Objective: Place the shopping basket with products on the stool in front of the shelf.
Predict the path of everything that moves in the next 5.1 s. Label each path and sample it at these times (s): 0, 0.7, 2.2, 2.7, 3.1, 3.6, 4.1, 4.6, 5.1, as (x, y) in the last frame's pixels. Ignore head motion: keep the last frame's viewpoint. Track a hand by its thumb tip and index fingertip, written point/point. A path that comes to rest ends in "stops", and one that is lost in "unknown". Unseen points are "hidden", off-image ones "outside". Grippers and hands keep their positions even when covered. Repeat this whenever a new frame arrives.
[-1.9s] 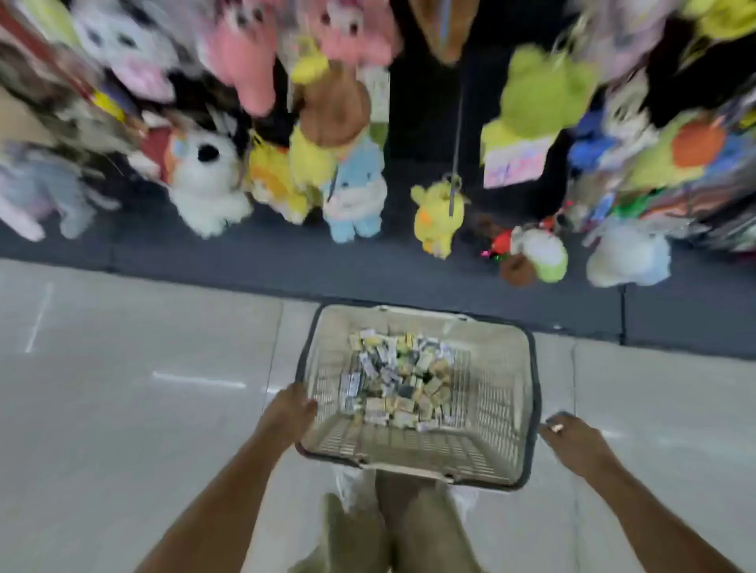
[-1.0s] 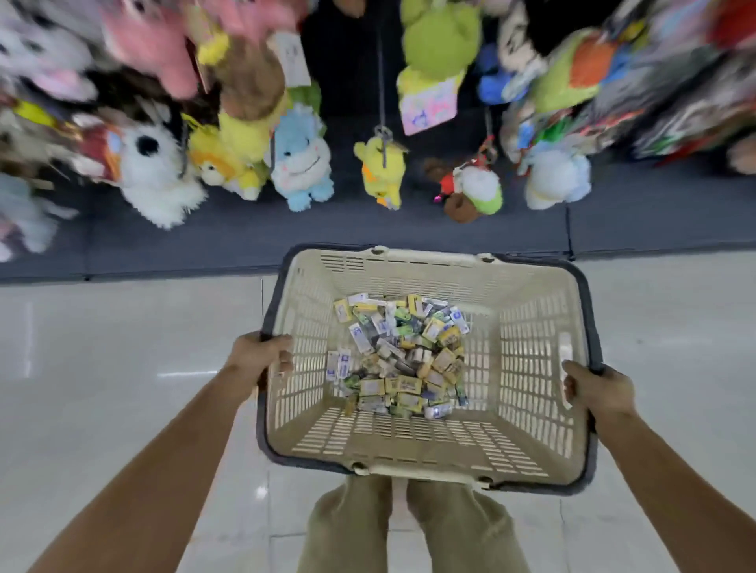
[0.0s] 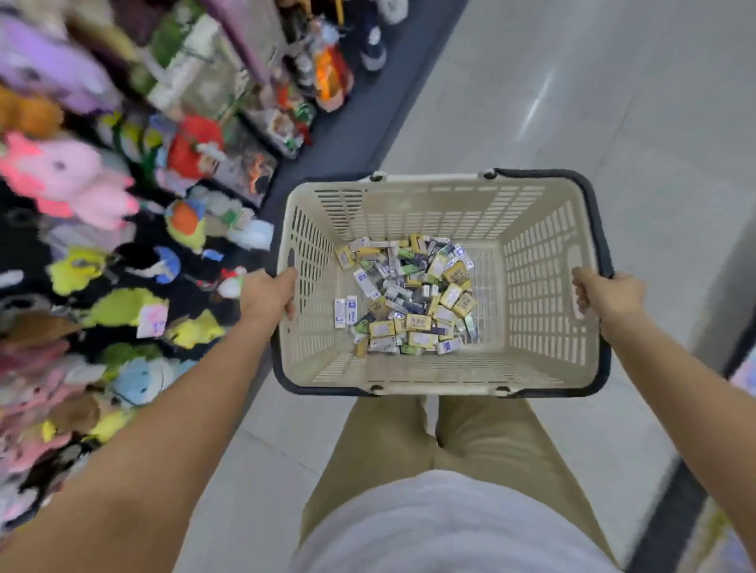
beige shopping basket with products: (439, 286) outside outside outside outside outside outside outside outside
left hand: (298, 266)/(295, 286) outside outside outside outside outside outside outside outside
right hand: (580, 268)/(584, 279) outside outside outside outside outside outside outside outside

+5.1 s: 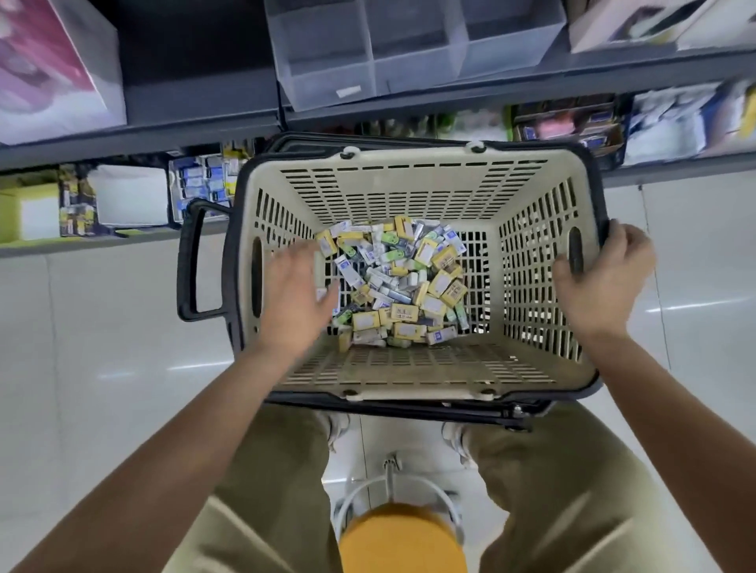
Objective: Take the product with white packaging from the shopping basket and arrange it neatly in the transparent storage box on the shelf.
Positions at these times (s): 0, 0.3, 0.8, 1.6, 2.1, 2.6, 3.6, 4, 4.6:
white eraser with blue label: hidden hidden hidden hidden (403, 259) (379, 229) (338, 214) (347, 218) (322, 175)
white eraser with blue label: hidden hidden hidden hidden (414, 273) (384, 248) (353, 225) (357, 231) (336, 189)
white eraser with blue label: hidden hidden hidden hidden hidden hidden (377, 244) (381, 223) (376, 184)
left hand: (334, 278)/(318, 245) (394, 273)/(384, 238) (402, 269)/(397, 229) (405, 294)/(401, 274) (406, 275)/(414, 270) (395, 247)/(395, 238) (361, 231)/(353, 220) (370, 233)/(369, 225) (346, 184)/(346, 180)
right hand: (570, 252)/(611, 224) (442, 261)/(451, 234) (398, 290)/(423, 269) (401, 284)/(400, 272) (417, 257)/(413, 254) (405, 240)/(404, 243) (372, 272)/(380, 230) (386, 249)/(373, 218) (388, 185)/(386, 180)

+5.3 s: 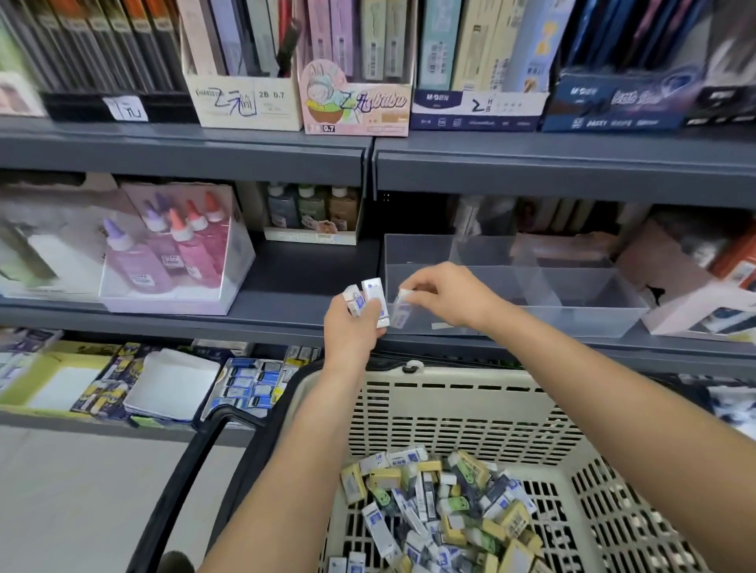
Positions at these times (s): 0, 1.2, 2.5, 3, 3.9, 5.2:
white eraser with blue label: (353, 300) (360, 296) (405, 259) (391, 283) hidden hidden
white eraser with blue label: (376, 302) (403, 269) (392, 289) (392, 289) hidden hidden
left hand: (372, 299)/(367, 294) (359, 293)/(369, 287) (387, 297)/(373, 277) (390, 306)/(383, 285) (413, 470)/(414, 452) (381, 483)/(380, 479)
right hand: (401, 296)/(396, 296) (413, 253)/(410, 252) (414, 251)/(410, 246) (401, 275)/(390, 276) (439, 510)/(420, 483) (420, 454)/(415, 445)

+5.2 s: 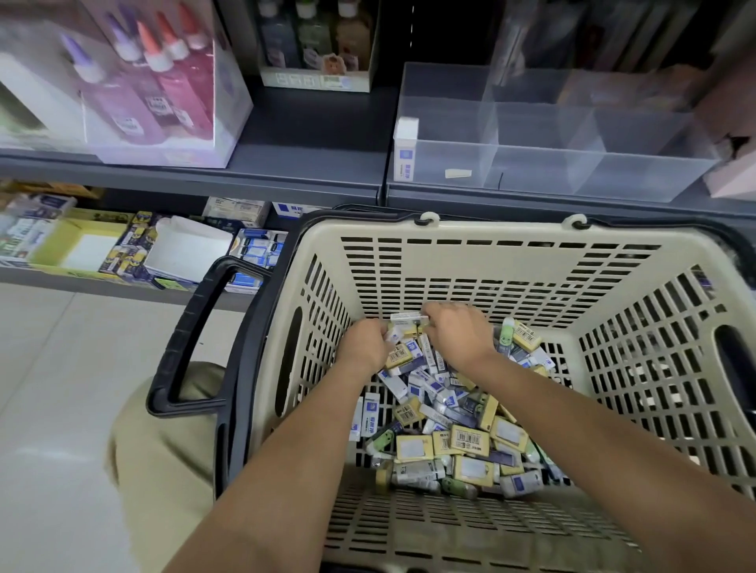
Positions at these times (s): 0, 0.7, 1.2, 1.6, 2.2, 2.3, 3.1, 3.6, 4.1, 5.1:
white eraser with blue label: (405, 317) (382, 306) (375, 304) (377, 324) (408, 308) (412, 308) (375, 300) (372, 299) (408, 313) (404, 353)
white eraser with blue label: hidden hidden (400, 329) (403, 331) (416, 326) (416, 331) (385, 317) (382, 318) (412, 335) (412, 357)
white eraser with blue label: hidden hidden hidden hidden hidden hidden (384, 375) (382, 386) (429, 335) (422, 356)
left hand: (390, 342)/(389, 339) (390, 306)/(385, 312) (381, 312)/(380, 302) (380, 299)/(385, 311) (425, 311)/(433, 322) (430, 316)/(432, 319) (402, 312)/(401, 305) (399, 311)/(397, 302) (439, 319)/(438, 326) (440, 322)/(438, 348)
right hand: (429, 318)/(425, 311) (430, 324)/(422, 323) (428, 326)/(418, 326) (411, 329)/(403, 320) (428, 315)/(423, 308) (430, 313)/(428, 305) (374, 392)/(388, 367) (394, 387)/(394, 375) (431, 334)/(432, 335) (426, 338)/(424, 329)

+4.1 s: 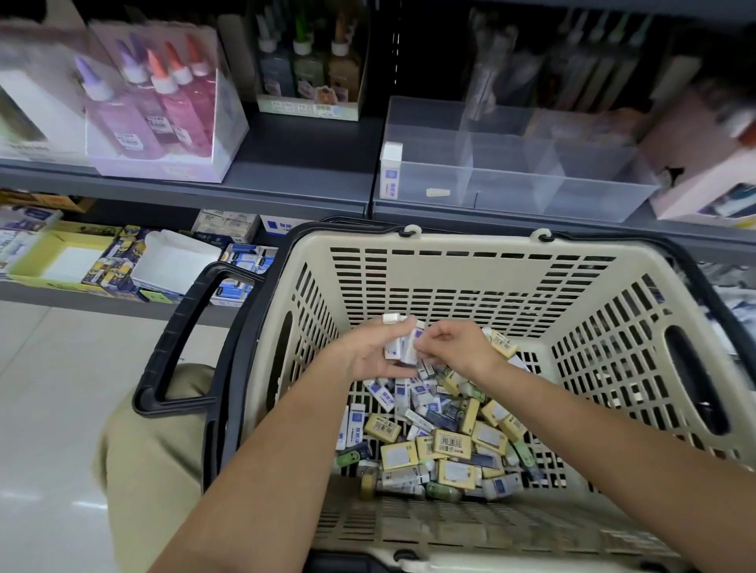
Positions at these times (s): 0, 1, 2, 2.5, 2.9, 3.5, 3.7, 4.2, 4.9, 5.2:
white eraser with blue label: (392, 321) (388, 359) (369, 319) (386, 320) (401, 296) (361, 197) (352, 170) (340, 159) (339, 156) (353, 155)
white eraser with blue label: (396, 343) (396, 363) (377, 332) (396, 331) (413, 303) (369, 192) (369, 174) (355, 160) (354, 156) (370, 161)
white eraser with blue label: (412, 343) (405, 362) (390, 330) (408, 323) (424, 294) (384, 211) (376, 190) (362, 166) (362, 165) (378, 175)
white eraser with blue label: hidden hidden hidden (436, 324) (441, 293) (404, 207) (388, 183) (372, 163) (377, 163) (394, 168)
white eraser with blue label: hidden hidden hidden (427, 345) (444, 316) (449, 242) (456, 210) (430, 125) (393, 144) hidden
left hand: (421, 327)/(421, 335) (422, 328)/(420, 354) (408, 328)/(395, 325) (428, 331)/(416, 323) (444, 303)/(436, 292) (401, 201)/(387, 187) (388, 173)/(367, 159) (370, 156)/(349, 141) (372, 155)/(352, 139) (392, 160)/(373, 141)
right hand: (413, 341)/(414, 342) (409, 345)/(407, 336) (401, 399)/(426, 393) (430, 340)/(424, 324) (447, 309)/(452, 299) (473, 232)/(468, 221) (475, 200)/(472, 189) (447, 128)/(435, 110) (419, 137)/(394, 132) (392, 135)/(384, 142)

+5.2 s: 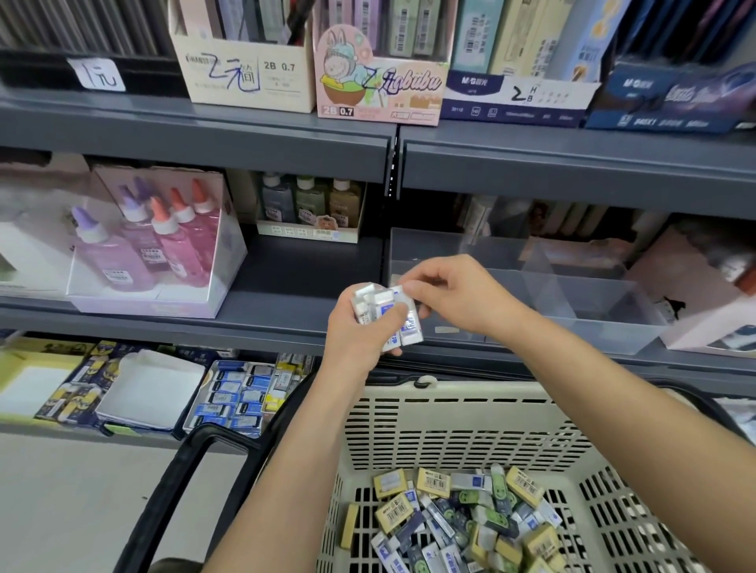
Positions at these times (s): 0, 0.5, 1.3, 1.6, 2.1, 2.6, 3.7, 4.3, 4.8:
white eraser with blue label: (363, 301) (370, 307) (356, 302) (350, 301) (354, 298) (342, 300) (342, 308) (354, 310) (337, 309)
white eraser with blue label: (380, 307) (391, 317) (373, 302) (367, 304) (368, 299) (351, 299) (353, 302) (368, 302) (347, 301)
white eraser with blue label: (389, 321) (394, 334) (382, 316) (376, 316) (382, 314) (423, 260) (397, 272) hidden hidden
white eraser with blue label: (406, 315) (416, 310) (440, 257) (406, 270) (397, 273) hidden hidden hidden hidden
white eraser with blue label: hidden hidden hidden hidden (373, 328) (366, 308) (374, 305) (400, 307) (426, 289)
left hand: (403, 307)/(383, 288) (410, 313)/(393, 294) (394, 298)/(372, 286) (387, 297)/(364, 287) (380, 301)/(378, 289) (368, 300)/(366, 290) (373, 303)/(362, 287) (398, 301)/(395, 293) (368, 308)/(364, 301)
right hand: (404, 284)/(395, 291) (412, 344)/(409, 286) (461, 238)/(450, 248) (417, 252)/(410, 252) (408, 261)/(396, 259) (434, 243)/(431, 242) (414, 268)/(400, 268) (403, 284)/(402, 278) (432, 277)/(432, 275)

